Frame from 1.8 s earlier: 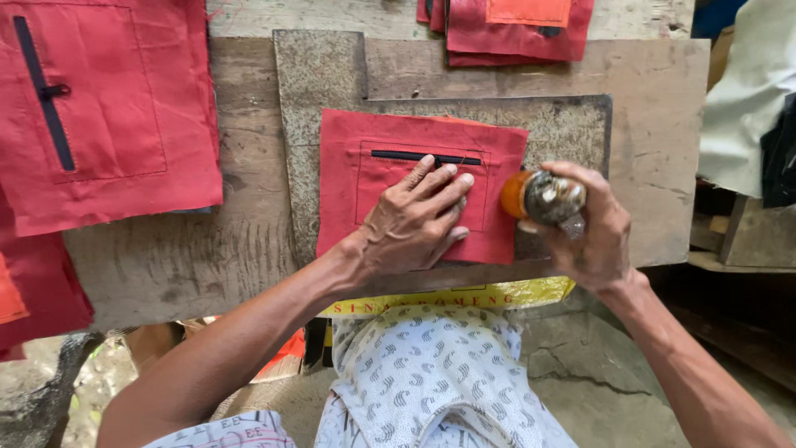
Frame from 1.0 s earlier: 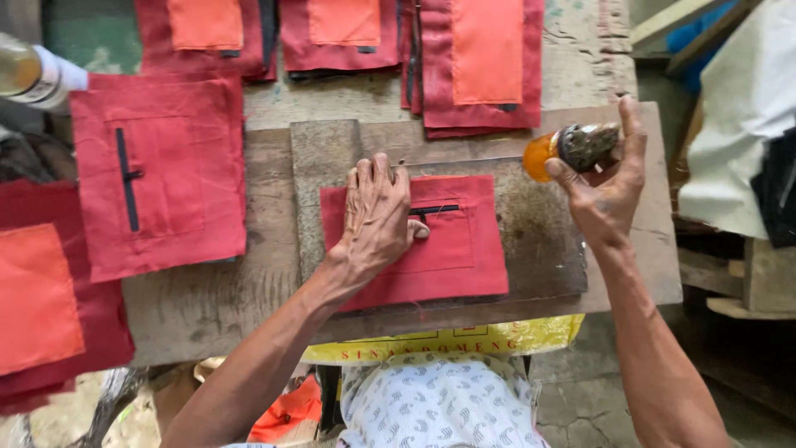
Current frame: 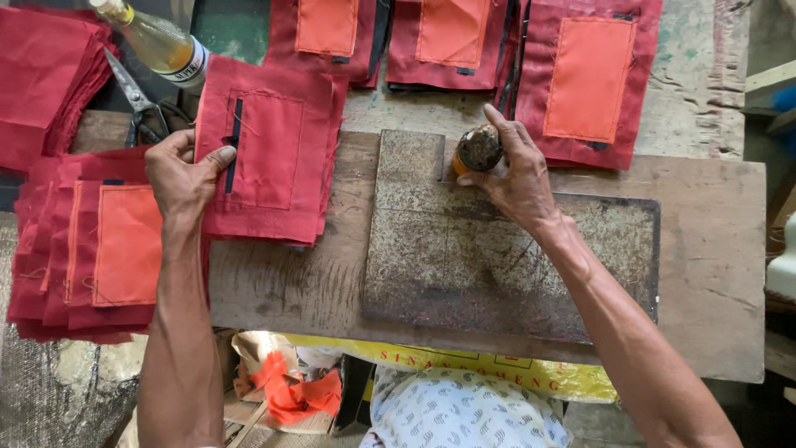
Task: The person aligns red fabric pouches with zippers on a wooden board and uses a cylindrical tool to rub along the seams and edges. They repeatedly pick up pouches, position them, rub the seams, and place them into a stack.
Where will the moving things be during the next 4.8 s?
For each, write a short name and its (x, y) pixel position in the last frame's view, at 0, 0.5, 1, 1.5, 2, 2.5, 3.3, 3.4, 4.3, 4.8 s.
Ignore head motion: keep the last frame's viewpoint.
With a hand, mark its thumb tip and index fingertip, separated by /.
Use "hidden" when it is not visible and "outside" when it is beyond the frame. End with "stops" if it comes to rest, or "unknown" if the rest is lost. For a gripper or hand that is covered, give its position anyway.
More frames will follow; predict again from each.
amber cylindrical rubbing tool with dark top: (476, 152) (529, 148) stops
red zippered fabric panel with orange pocket backing: (587, 78) (587, 78) (587, 78) (590, 80) (615, 59) (709, 246) (522, 274) (527, 274) (240, 259) (381, 352)
left hand: (235, 151)/(217, 135) (382, 168)/(349, 132) (491, 176)/(474, 104) (491, 174)/(476, 105) (493, 177)/(475, 106) (490, 168)/(465, 98) (474, 127)/(425, 67) (458, 156)/(434, 120) (209, 316)/(125, 257) (331, 355)/(327, 295)
right hand: (458, 182)/(489, 100) (628, 146)/(647, 130) (639, 130)/(666, 105) (626, 134)/(653, 111) (659, 65)/(744, 25) outside (581, 215)/(609, 193) (587, 216)/(611, 195) (506, 291)/(547, 235) (579, 286)/(595, 261)

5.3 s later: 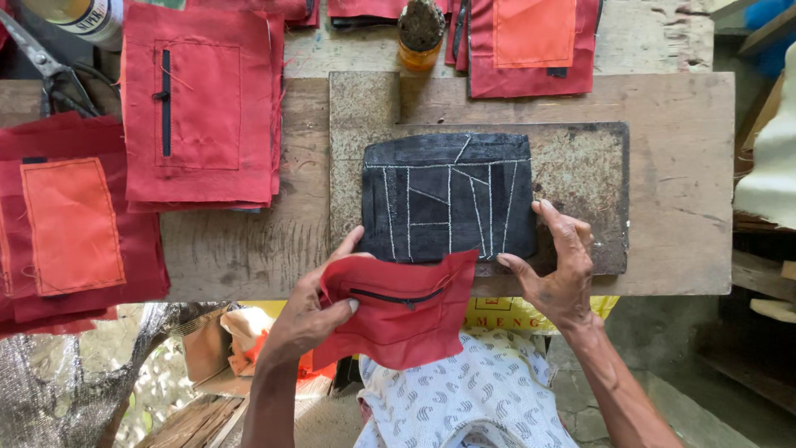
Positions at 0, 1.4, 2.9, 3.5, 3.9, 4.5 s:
red zippered fabric panel with orange pocket backing: (398, 310) (449, 231) (455, 227) (456, 197) stops
black patchwork panel with white stitching: (449, 198) (449, 153) (449, 153) hidden hidden hidden
left hand: (351, 306)/(373, 261) (388, 216)/(380, 189) (380, 204)/(358, 164) (374, 166)/(354, 132) stops
right hand: (501, 258)/(544, 202) (518, 207)/(544, 162) (533, 199)/(553, 149) (536, 164)/(561, 115) (533, 163)/(563, 108) (530, 163)/(559, 109)

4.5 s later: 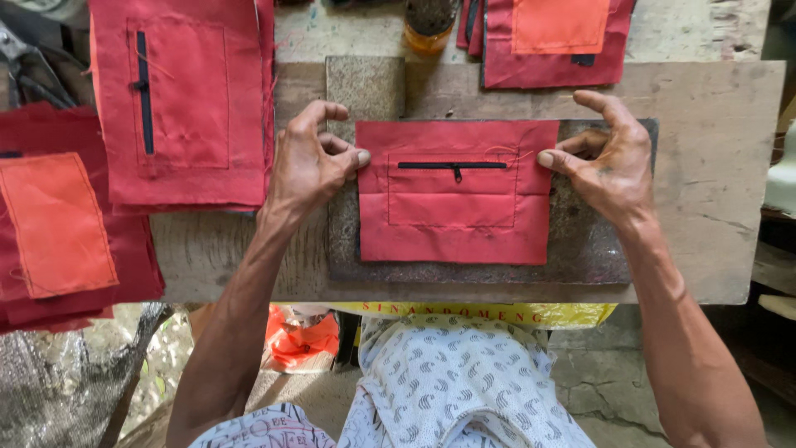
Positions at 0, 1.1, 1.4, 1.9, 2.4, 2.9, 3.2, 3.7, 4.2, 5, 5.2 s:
left hand: (363, 154)/(345, 112) (369, 159)/(351, 123) (364, 160)/(349, 128) (367, 160)/(346, 140) (366, 160)/(348, 142) (368, 161)/(350, 141) (363, 164)/(344, 138) (376, 160)/(358, 137) (384, 164)/(403, 151) (382, 178)/(414, 164) (381, 180)/(414, 165)
right hand: (540, 155)/(578, 93) (541, 160)/(575, 93) (538, 160)/(571, 96) (540, 159)/(570, 97) (539, 162)/(566, 106) (533, 159)/(558, 113) (535, 157)/(576, 124) (538, 163)/(560, 151) (537, 163)/(544, 150) (531, 198)/(460, 142) (529, 198)/(459, 134)

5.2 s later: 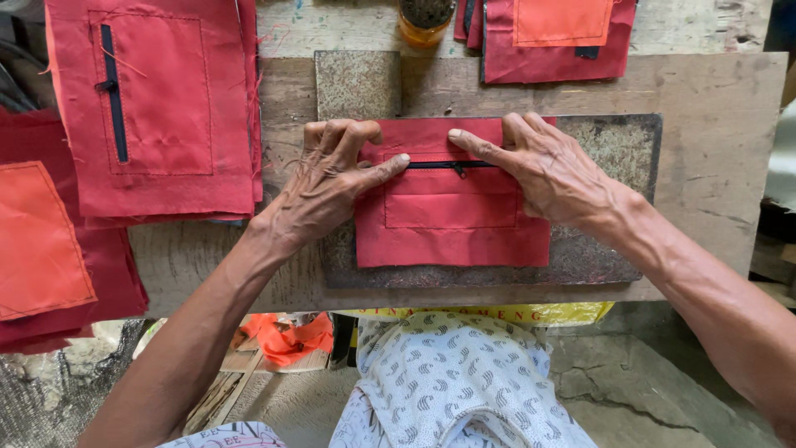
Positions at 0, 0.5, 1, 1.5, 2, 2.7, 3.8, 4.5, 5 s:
left hand: (369, 181)/(405, 165) (375, 183)/(405, 163) (368, 193)/(392, 148) (369, 189)/(381, 152) (339, 245)/(337, 222) (423, 271)/(407, 294) (438, 252)/(434, 286) (439, 251)/(440, 281) (440, 249)/(442, 279)
right hand: (526, 196)/(453, 130) (526, 196)/(454, 121) (493, 160)/(452, 118) (435, 168)/(448, 118) (430, 191)/(446, 114) (430, 191)/(445, 117) (444, 161)/(444, 119) (433, 231)/(447, 116) (431, 235)/(447, 143)

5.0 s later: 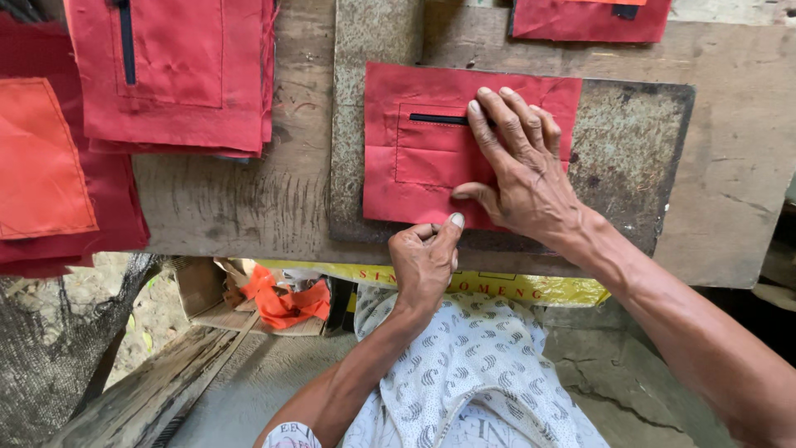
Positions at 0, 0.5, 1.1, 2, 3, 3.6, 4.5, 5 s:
left hand: (457, 219)/(456, 250) (387, 204)/(382, 206) (403, 182)/(389, 195) (397, 196)/(376, 221) (389, 201)/(385, 223) (384, 210)/(381, 227) (370, 214)/(364, 225) (393, 92)/(380, 83)
right hand: (449, 202)/(475, 106) (451, 235)/(478, 113) (462, 136)/(450, 92) (419, 157)/(411, 111) (401, 184)/(390, 126) (396, 187)/(393, 122) (378, 210)/(393, 120) (376, 217)/(394, 123)

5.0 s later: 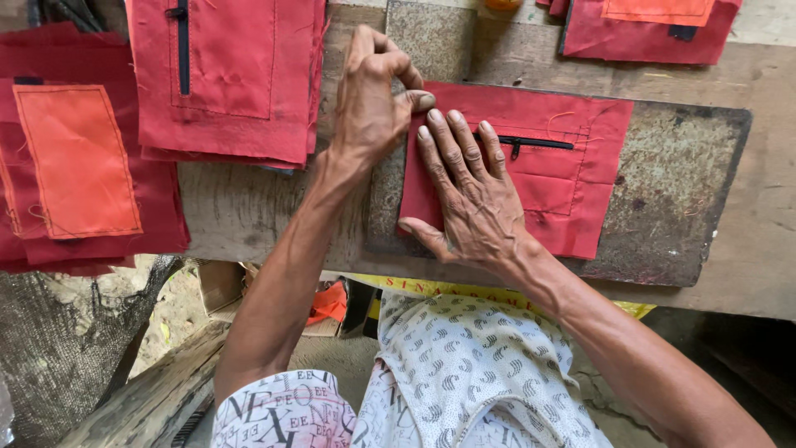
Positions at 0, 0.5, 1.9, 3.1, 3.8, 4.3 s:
red zippered fabric panel with orange pocket backing: (512, 167) (512, 167) (487, 155) stops
left hand: (425, 93)/(413, 83) (430, 95)/(418, 76) (476, 230)/(518, 170) (469, 204)/(502, 150) stops
right hand: (401, 222)/(427, 127) (381, 275)/(392, 213) (618, 92)/(655, 36) (566, 236)/(569, 228) (572, 254)/(609, 207) (526, 246)/(522, 222)

